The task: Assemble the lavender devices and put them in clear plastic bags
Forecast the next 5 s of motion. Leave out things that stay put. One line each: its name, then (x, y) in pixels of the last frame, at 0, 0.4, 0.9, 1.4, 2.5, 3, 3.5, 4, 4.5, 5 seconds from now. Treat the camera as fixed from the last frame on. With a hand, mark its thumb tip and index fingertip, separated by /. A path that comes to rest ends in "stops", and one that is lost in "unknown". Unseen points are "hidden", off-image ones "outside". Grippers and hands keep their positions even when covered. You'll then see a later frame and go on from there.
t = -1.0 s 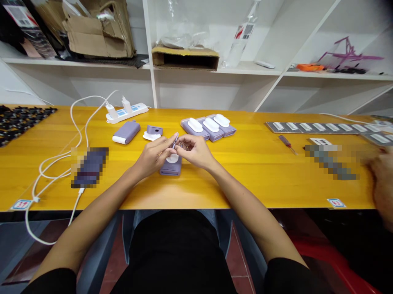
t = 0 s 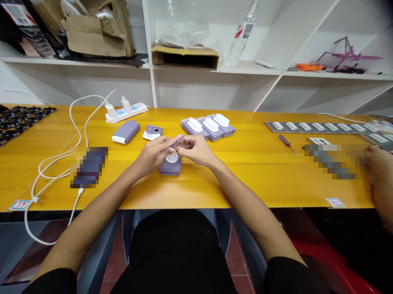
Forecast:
small lavender plastic cover: (177, 141) (176, 141) (176, 142) (173, 142) (172, 136) (172, 136) (173, 137) (174, 140) (174, 140) (174, 151)
long metal coil spring: (185, 147) (186, 147) (187, 152) (183, 150) (180, 160) (174, 143) (170, 138) (175, 143) (181, 142) (184, 142)
left hand: (173, 150)/(183, 135) (174, 150)/(182, 136) (176, 151)/(181, 135) (171, 147)/(179, 135) (173, 141)/(170, 137) (174, 143)/(172, 140) (174, 144)/(173, 141) (176, 143)/(174, 142) (176, 142)/(174, 143) (173, 152)/(170, 158)
right hand: (173, 150)/(178, 152) (177, 147)/(177, 147) (177, 145)/(177, 145) (173, 143)/(175, 144) (180, 135)/(177, 136) (174, 145)/(178, 136) (171, 142)/(177, 143) (173, 143)/(180, 148) (176, 144)/(182, 148) (181, 152)/(186, 155)

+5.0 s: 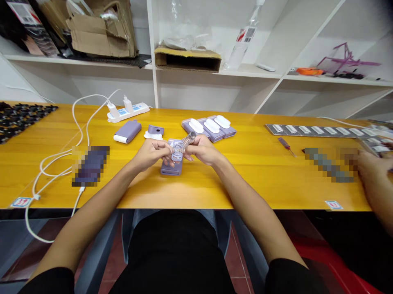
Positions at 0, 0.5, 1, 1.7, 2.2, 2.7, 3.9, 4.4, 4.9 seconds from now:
small lavender plastic cover: (176, 151) (177, 153) (175, 148) (174, 147) (174, 145) stops
long metal coil spring: (185, 142) (187, 139) (172, 127) (174, 127) (185, 129) (193, 125) (196, 136) stops
left hand: (175, 153)/(172, 158) (175, 155)/(173, 160) (173, 149)/(171, 154) (173, 147)/(172, 153) (175, 147)/(173, 151) (181, 150)/(177, 148) (177, 146)/(175, 134) stops
right hand: (183, 152)/(188, 155) (182, 155)/(187, 158) (177, 149)/(180, 152) (176, 144)/(181, 145) (172, 146)/(176, 142) (176, 140)/(179, 139) (176, 146)/(178, 139) (178, 141)/(181, 138) (177, 141)/(180, 138)

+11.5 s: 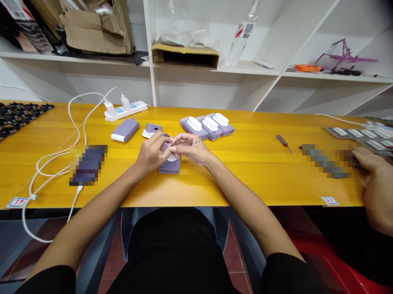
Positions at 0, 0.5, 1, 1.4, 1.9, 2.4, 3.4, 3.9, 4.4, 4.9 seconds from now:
small lavender plastic cover: (165, 144) (164, 145) (174, 137) (172, 137) (171, 137) (171, 139) stops
left hand: (172, 145)/(171, 144) (171, 144)/(175, 142) (169, 147)/(180, 132) (170, 145)/(175, 125) (172, 146)/(174, 131) (173, 148)/(172, 134) stops
right hand: (170, 150)/(173, 144) (171, 148)/(174, 144) (174, 142)/(177, 138) stops

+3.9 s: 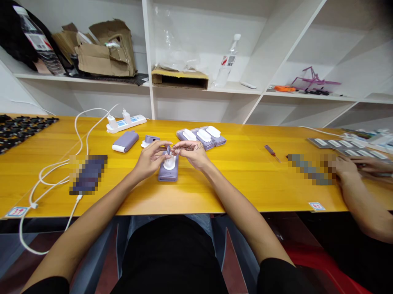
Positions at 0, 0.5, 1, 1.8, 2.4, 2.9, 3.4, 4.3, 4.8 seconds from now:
long metal coil spring: (187, 148) (186, 147) (186, 147) (185, 149) (191, 151) (191, 152) (191, 152) (189, 156) (188, 158)
left hand: (171, 157)/(171, 145) (171, 157)/(171, 145) (171, 156)/(172, 146) (170, 156)/(170, 143) (169, 154)/(171, 144) (167, 154)/(171, 143) (168, 154)/(172, 144) (169, 155)/(168, 139) (169, 153)/(166, 138)

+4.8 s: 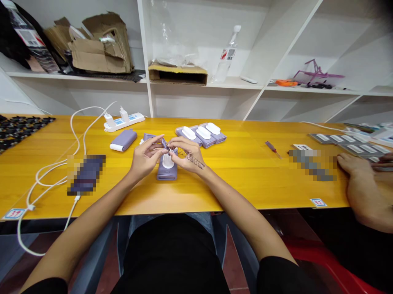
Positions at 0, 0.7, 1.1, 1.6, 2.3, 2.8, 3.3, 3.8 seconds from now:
long metal coil spring: (187, 156) (187, 154) (187, 155) (188, 153) (186, 148) (186, 147) (185, 153) (183, 156)
left hand: (167, 152)/(164, 136) (166, 152)/(166, 139) (165, 152)/(168, 141) (163, 151)/(168, 142) (164, 153)/(174, 144) (165, 153)/(173, 143) (165, 152)/(170, 143) (166, 152)/(172, 146)

